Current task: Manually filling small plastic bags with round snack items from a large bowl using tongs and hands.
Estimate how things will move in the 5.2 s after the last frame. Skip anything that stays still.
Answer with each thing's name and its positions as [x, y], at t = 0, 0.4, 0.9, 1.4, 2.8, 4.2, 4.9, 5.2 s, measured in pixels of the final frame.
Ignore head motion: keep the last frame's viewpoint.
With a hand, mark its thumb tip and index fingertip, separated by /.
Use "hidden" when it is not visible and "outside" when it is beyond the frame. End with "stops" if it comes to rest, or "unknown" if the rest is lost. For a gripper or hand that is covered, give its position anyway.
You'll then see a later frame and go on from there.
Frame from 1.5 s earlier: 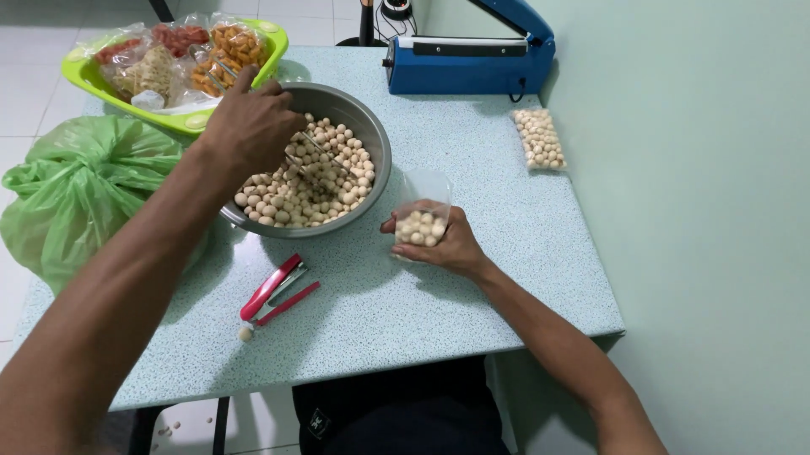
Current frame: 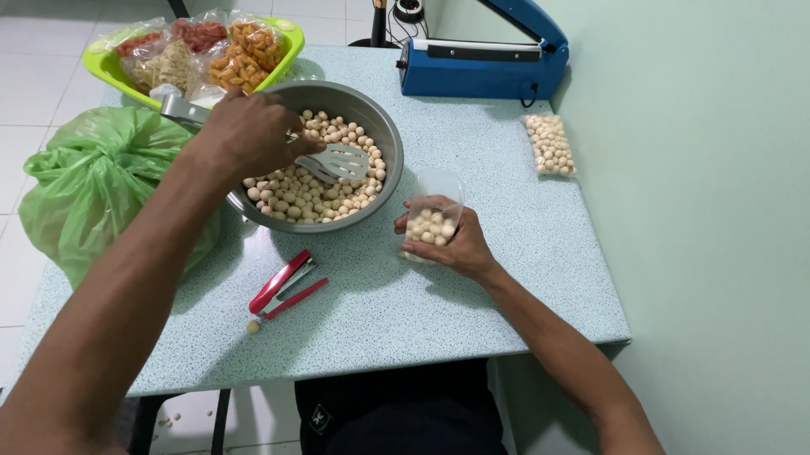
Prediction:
metal slotted tongs: [272, 136] [267, 139] [289, 113] [275, 84] [281, 116] [354, 100] [287, 75] [272, 75]
open clear plastic bag of round snacks: [432, 220] [431, 218] [432, 220] [431, 219] [415, 235] [412, 237] [422, 224] [423, 226]
left hand: [318, 147]/[298, 140] [282, 141]/[236, 181] [305, 110]/[276, 152] [301, 98]/[264, 63] [302, 118]/[292, 128] [381, 112]/[371, 109] [319, 76]/[270, 44] [308, 88]/[270, 55]
right hand: [404, 250]/[405, 208] [403, 251]/[405, 207] [403, 251]/[405, 209] [402, 258]/[406, 207] [393, 270]/[390, 230] [393, 266]/[388, 227] [395, 249]/[400, 216] [395, 250]/[399, 218]

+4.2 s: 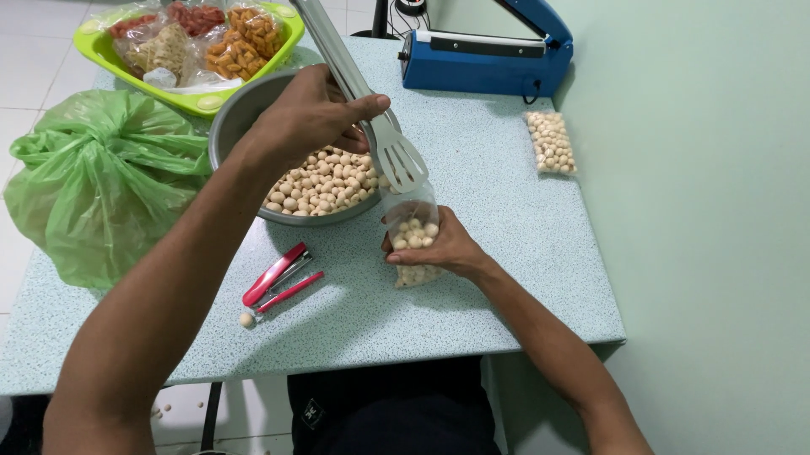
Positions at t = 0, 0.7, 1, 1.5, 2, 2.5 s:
metal slotted tongs: [358, 91] [289, 63] [274, 63] [295, 98] [293, 102] [294, 94]
open clear plastic bag of round snacks: [413, 233] [424, 220] [425, 222] [424, 221] [423, 220] [416, 224]
left hand: [386, 104]/[375, 101] [322, 66]/[273, 30] [311, 78]/[272, 42] [321, 110]/[307, 107] [316, 107]/[300, 124] [315, 95]/[314, 110]
right hand: [393, 261]/[388, 222] [395, 244]/[401, 211] [395, 246]/[400, 213] [390, 246]/[396, 214] stops

